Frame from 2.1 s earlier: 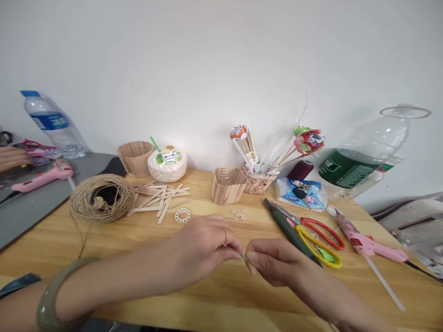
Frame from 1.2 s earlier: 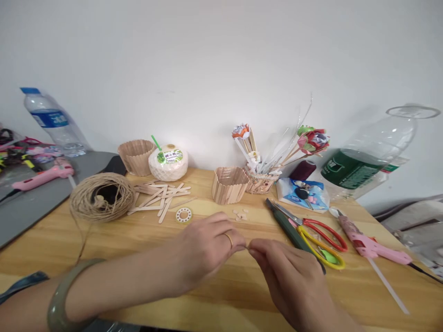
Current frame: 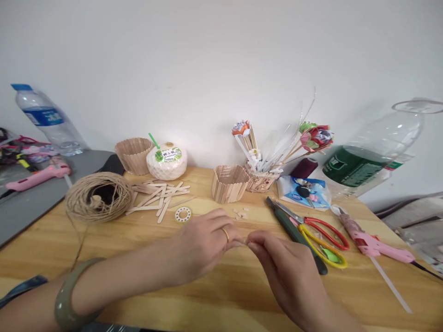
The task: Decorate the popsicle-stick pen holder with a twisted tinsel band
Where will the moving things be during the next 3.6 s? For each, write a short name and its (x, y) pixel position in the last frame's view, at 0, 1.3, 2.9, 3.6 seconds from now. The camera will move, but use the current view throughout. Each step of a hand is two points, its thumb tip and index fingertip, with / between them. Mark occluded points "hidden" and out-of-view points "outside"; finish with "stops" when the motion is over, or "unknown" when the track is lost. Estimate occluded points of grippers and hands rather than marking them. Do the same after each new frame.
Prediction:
twisted tinsel band: (246, 244) (277, 289) (282, 278) (289, 280)
pink hot glue gun: (367, 242) (367, 242) hidden (379, 286)
left hand: (240, 241)/(239, 247) (254, 233)/(251, 230) (297, 240)/(286, 237) (301, 247)/(285, 240)
right hand: (252, 242)/(248, 252) (248, 230)/(246, 246) unknown

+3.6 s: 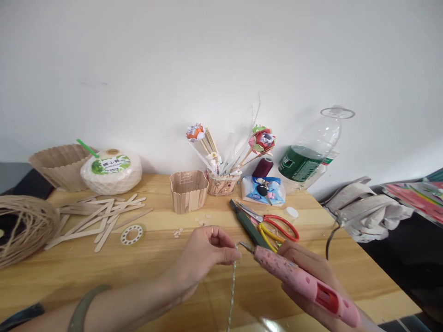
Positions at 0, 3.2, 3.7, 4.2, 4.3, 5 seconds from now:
pink hot glue gun: (305, 283) (331, 214) (350, 226) (346, 229) (346, 236) (318, 231)
left hand: (245, 253)/(233, 247) (237, 246)/(228, 243) (238, 245)/(228, 242) (237, 245)/(226, 242) stops
right hand: (281, 277)/(266, 272) (316, 214)/(316, 209) (330, 224)/(332, 226) (333, 233)/(337, 234) (335, 239)/(338, 240) (320, 230)/(320, 223)

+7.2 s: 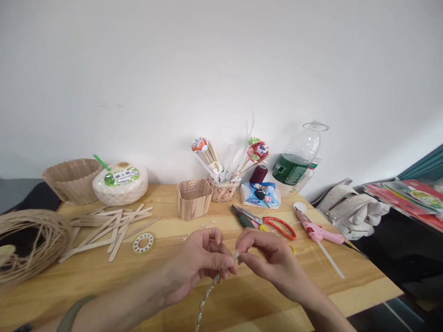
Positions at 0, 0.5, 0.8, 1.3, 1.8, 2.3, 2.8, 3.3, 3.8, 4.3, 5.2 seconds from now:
twisted tinsel band: (206, 295) (219, 297) (218, 299) (218, 300) (258, 281) (237, 259) (190, 234) stops
popsicle-stick pen holder: (195, 198) (195, 198) (195, 198) (195, 198) (195, 198) (189, 210) (188, 248) stops
left hand: (239, 263)/(218, 246) (241, 265)/(220, 251) (239, 263)/(218, 250) (235, 250)/(215, 241) (184, 216)/(191, 201) (181, 207)/(185, 201) (179, 242)/(183, 236) (179, 241)/(182, 238) (183, 228)/(183, 241) (181, 220)/(174, 243) (180, 248)/(192, 234)
right hand: (237, 253)/(239, 262) (235, 254)/(238, 261) (232, 252)/(236, 262) (223, 259)/(219, 255) (217, 223)/(219, 234) (199, 207)/(201, 218) (192, 228)/(204, 246) (192, 229)/(206, 246) (193, 228)/(206, 245) (192, 228)/(203, 247) (192, 226)/(201, 246)

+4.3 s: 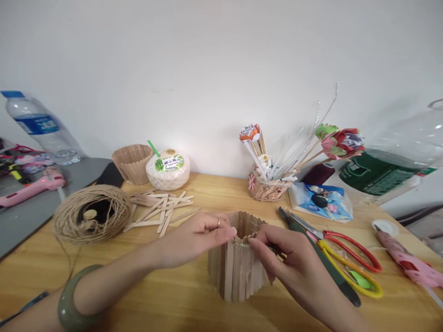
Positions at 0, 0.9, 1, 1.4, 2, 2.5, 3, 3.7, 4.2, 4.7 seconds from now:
left hand: (239, 227)/(228, 251) (236, 260)/(248, 245) (235, 259)/(246, 245) (238, 258)/(246, 249) (240, 263)/(247, 257) (238, 254)/(247, 251) (238, 252)/(247, 254) (240, 258)/(243, 256) (238, 271)/(245, 254) (240, 237)/(246, 254)
right hand: (249, 237)/(263, 265) (249, 235)/(260, 262) (250, 234)/(259, 262) (248, 243)/(262, 271) (246, 244)/(260, 270) (248, 246)/(262, 273) (247, 245)/(260, 270) (248, 245)/(261, 270) (247, 243)/(259, 268) (249, 241)/(261, 266)

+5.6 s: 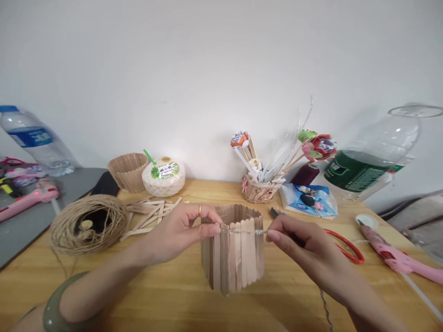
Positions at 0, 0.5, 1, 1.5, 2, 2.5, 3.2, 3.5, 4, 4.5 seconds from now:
twisted tinsel band: (255, 232) (270, 236) (276, 257) (281, 273) (291, 289) outside outside outside outside outside
pink hot glue gun: (390, 255) (390, 255) (390, 255) (390, 255) (390, 255) (390, 255) (387, 254) (408, 256) outside outside
popsicle-stick pen holder: (233, 251) (248, 262) (249, 279) (261, 262) (268, 265) (270, 265) (269, 264) (270, 265) (271, 259) (291, 254)
left hand: (223, 227)/(221, 235) (223, 235)/(221, 246) (218, 252)/(218, 262) (240, 272)/(245, 278) (249, 295)/(262, 282) (254, 292)/(253, 296) (253, 292)/(258, 299) (254, 292)/(259, 299) (261, 287)/(265, 291) (295, 278)/(293, 279)
right hand: (266, 229)/(276, 250) (282, 229)/(286, 232) (279, 250)/(270, 246) (294, 271)/(292, 280) (303, 281)/(291, 279) (369, 244)/(351, 238) (410, 259)/(401, 263) (411, 257)/(419, 267) (435, 308)/(389, 261) outside/(354, 316)

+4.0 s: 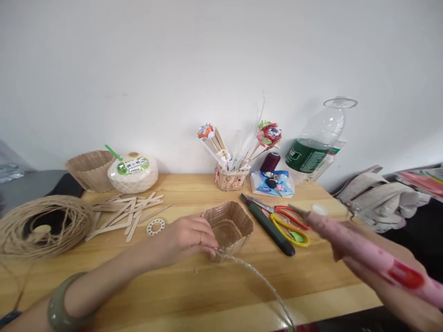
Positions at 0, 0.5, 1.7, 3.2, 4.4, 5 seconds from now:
twisted tinsel band: (262, 276) (298, 282) (317, 292) (326, 288) (292, 267) (278, 255)
pink hot glue gun: (374, 256) (330, 277) hidden (336, 279) hidden hidden
popsicle-stick pen holder: (226, 230) (242, 223) (258, 228) (260, 232) (243, 227) (234, 224)
left hand: (216, 252)/(220, 256) (242, 240)/(243, 242) (262, 242)/(261, 243) (258, 243)/(259, 246) (236, 234)/(239, 236) (224, 225)/(227, 228)
right hand: (334, 243)/(311, 217) (312, 287)/(287, 262) unknown

